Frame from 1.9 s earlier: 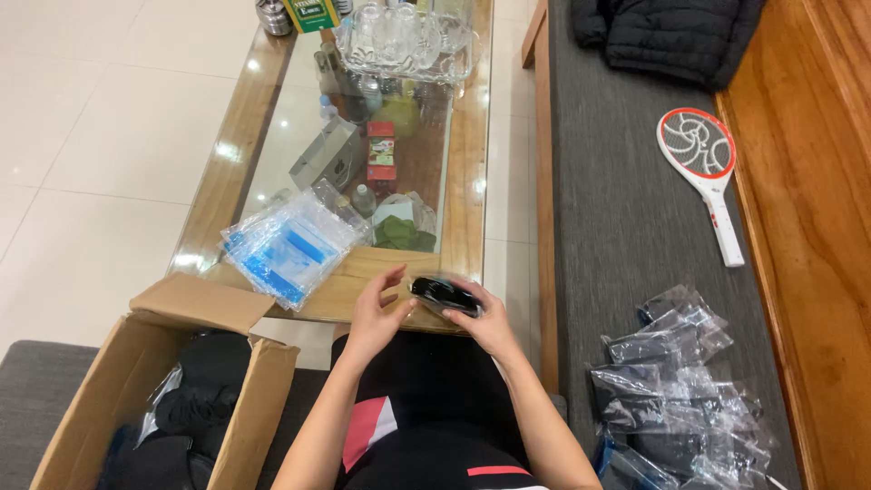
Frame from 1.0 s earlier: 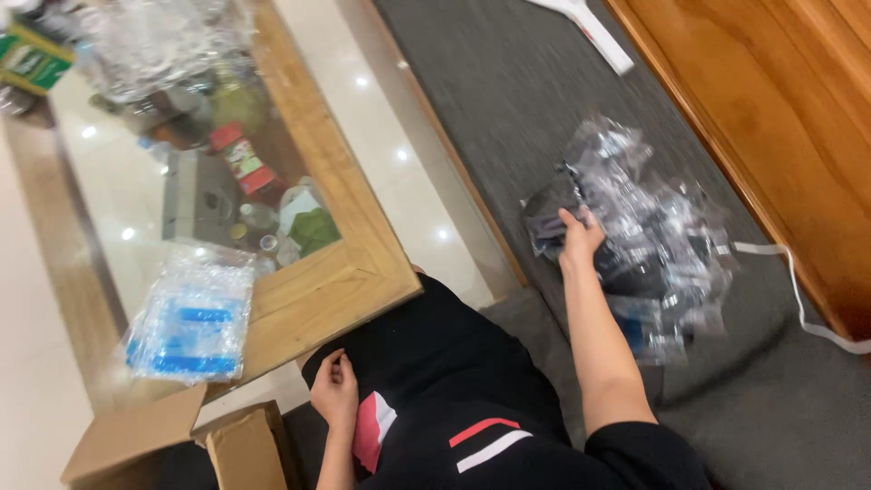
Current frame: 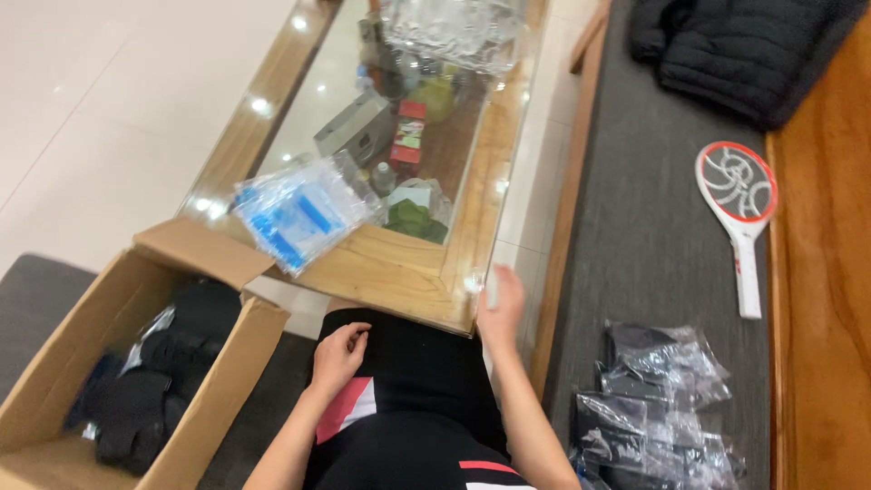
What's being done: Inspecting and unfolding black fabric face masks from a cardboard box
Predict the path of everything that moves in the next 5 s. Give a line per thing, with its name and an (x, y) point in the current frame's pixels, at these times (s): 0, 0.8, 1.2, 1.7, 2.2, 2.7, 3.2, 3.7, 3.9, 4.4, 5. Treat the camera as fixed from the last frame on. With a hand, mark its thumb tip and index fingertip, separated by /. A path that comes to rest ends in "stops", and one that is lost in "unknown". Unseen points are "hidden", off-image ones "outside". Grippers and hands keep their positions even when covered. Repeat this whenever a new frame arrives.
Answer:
stack of black fabric masks: (133, 412) (133, 412) (133, 412) (150, 423) (90, 426) (309, 285) (416, 296) (433, 284) (429, 284) (430, 290) (423, 294)
left hand: (364, 335)/(369, 329) (86, 385)/(61, 378) (146, 400)/(125, 367) (164, 418)/(137, 380) (79, 433)/(56, 400) (311, 292)/(287, 263) (418, 300)/(384, 234) (422, 288)/(422, 244) (421, 283)/(419, 261) (426, 291)/(423, 263) (420, 304)/(429, 273)
right hand: (486, 289)/(496, 268) (409, 291)/(421, 261) (413, 292)/(425, 265) (416, 293)/(427, 266) (417, 292)/(428, 265) (392, 308)/(416, 252) (424, 298)/(438, 277) (434, 291)/(446, 266) (427, 302)/(449, 262) (440, 309)/(453, 264) (437, 304)/(438, 280)

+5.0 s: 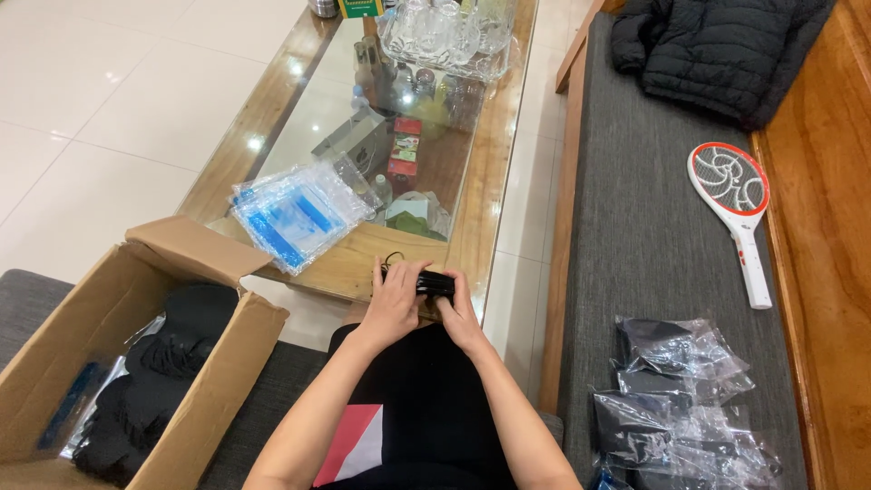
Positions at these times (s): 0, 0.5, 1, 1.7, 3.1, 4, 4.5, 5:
stack of black fabric masks: (425, 283) (427, 283) (427, 285) (408, 294) (407, 300) (391, 297) (383, 298) (376, 308)
black fabric face mask: hidden hidden hidden hidden hidden (418, 271) (456, 254) (467, 251)
left hand: (422, 298)/(430, 262) (411, 299)/(433, 259) (413, 299)/(423, 259) (418, 306)/(407, 293) (424, 313)/(399, 303) (412, 309)/(396, 298) (398, 304)/(379, 294) (386, 322)/(373, 306)
right hand: (439, 298)/(439, 274) (442, 300)/(440, 269) (435, 299)/(438, 277) (427, 305)/(442, 278) (435, 304)/(449, 290) (421, 313)/(417, 305) (465, 288)/(467, 290) (467, 291)/(485, 275)

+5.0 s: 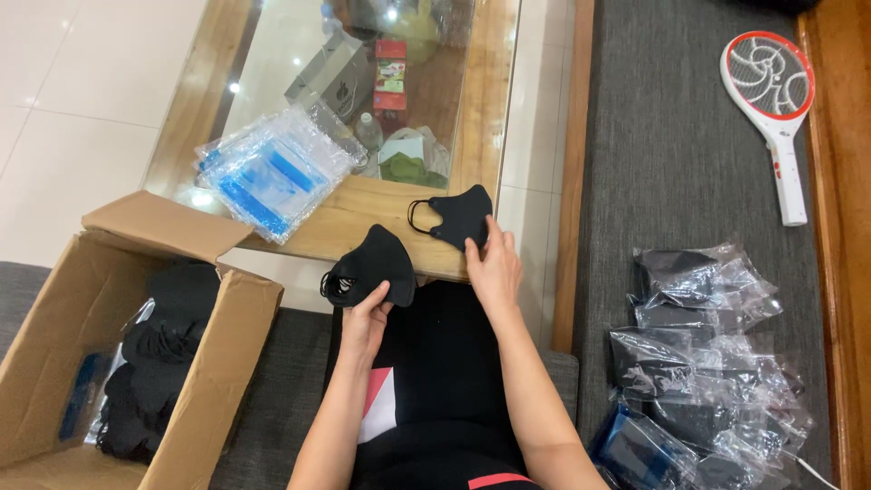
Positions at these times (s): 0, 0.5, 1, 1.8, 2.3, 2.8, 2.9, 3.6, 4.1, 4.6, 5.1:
black fabric face mask: hidden hidden hidden hidden hidden (396, 259) (392, 258) (443, 215) (459, 216) stops
left hand: (386, 283)/(371, 266) (387, 286)/(373, 267) (401, 291)/(388, 274) (407, 292)/(392, 283) (408, 292)/(393, 285) (401, 289)/(387, 282) (395, 288)/(382, 281) (384, 285)/(370, 273) (387, 289)/(375, 274) (391, 289)/(376, 271) (394, 285)/(381, 270)
right hand: (470, 242)/(489, 222) (457, 245)/(471, 220) (406, 281)/(418, 245) (408, 277)/(420, 252) (409, 264)/(415, 260) (398, 282)/(401, 276) (394, 293)/(392, 286) (462, 237)/(462, 237) (477, 237)/(492, 228) (474, 233)/(489, 218) (397, 287)/(415, 251)

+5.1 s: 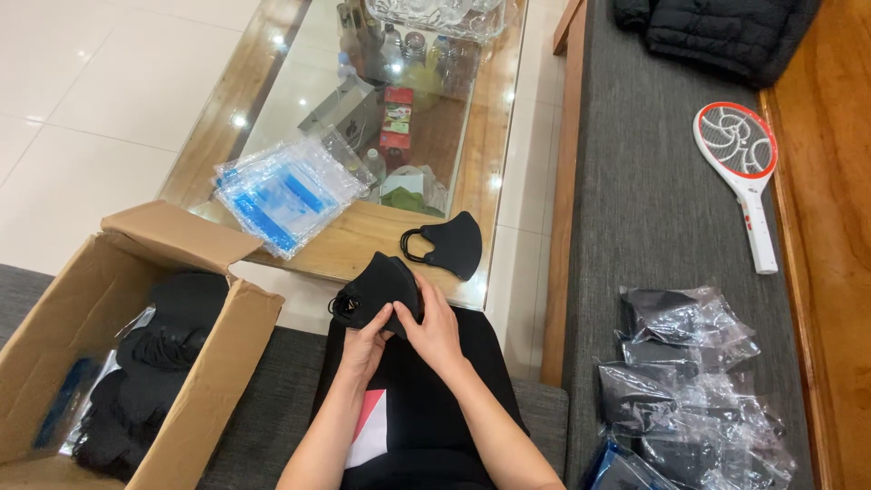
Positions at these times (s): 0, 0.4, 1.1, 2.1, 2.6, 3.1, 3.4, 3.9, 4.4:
black fabric face mask: hidden hidden hidden (409, 268) (459, 239) (447, 247) stops
left hand: (391, 305)/(379, 290) (402, 314)/(384, 293) (409, 320)/(393, 299) (386, 303)/(373, 292) (381, 303)/(367, 288) (379, 305)/(366, 288) (381, 303)/(370, 285) (391, 311)/(380, 294) (400, 321)/(387, 300)
right hand: (395, 304)/(415, 272) (405, 297)/(417, 265) (400, 283)/(404, 283) (429, 282)/(428, 280) (472, 264)/(474, 260) (465, 265)/(477, 254) (437, 282)/(443, 271) (399, 307)/(412, 272) (406, 292)/(410, 259)

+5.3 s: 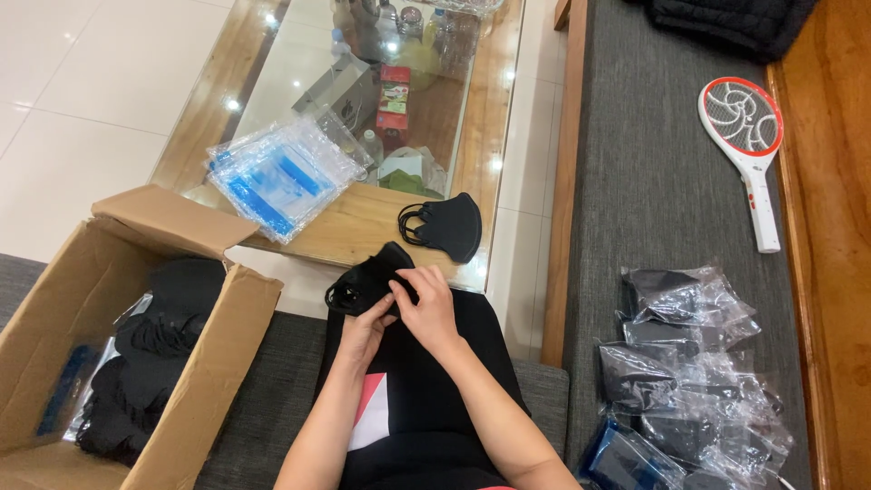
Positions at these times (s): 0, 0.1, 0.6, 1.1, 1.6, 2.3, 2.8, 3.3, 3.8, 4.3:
black fabric face mask: (392, 261) (385, 259) (377, 262) (437, 218) (450, 222) stops
right hand: (392, 282)/(395, 273) (391, 287)/(392, 279) (400, 289)/(394, 285) (455, 245)/(457, 244) (463, 243)/(464, 240) (468, 241)/(472, 239) (462, 249)/(471, 237) (390, 285)/(404, 256) (400, 274)/(403, 241) (398, 264)/(400, 262)

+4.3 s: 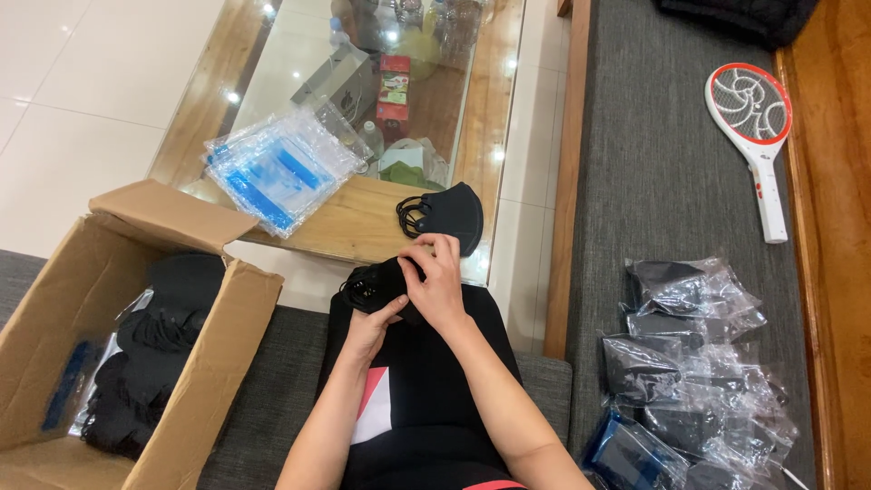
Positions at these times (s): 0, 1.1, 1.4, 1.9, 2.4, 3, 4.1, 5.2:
stack of black fabric masks: (378, 286) (363, 273) (364, 273) (367, 270) (367, 269) (370, 269) (381, 282) (366, 272)
black fabric face mask: hidden (382, 253) (382, 253) (435, 214) (451, 216) stops
left hand: (409, 298)/(393, 280) (384, 282)/(371, 271) (387, 285)/(371, 270) (382, 283)/(365, 265) (381, 283)/(366, 265) (381, 282)/(365, 262) (407, 294)/(390, 277) (389, 286)/(373, 267)
right hand: (400, 257)/(402, 255) (395, 285)/(392, 276) (403, 277)/(401, 271) (456, 237)/(458, 234) (468, 231)/(476, 223) (460, 235)/(466, 222) (406, 266)/(404, 251) (405, 274)/(403, 265)

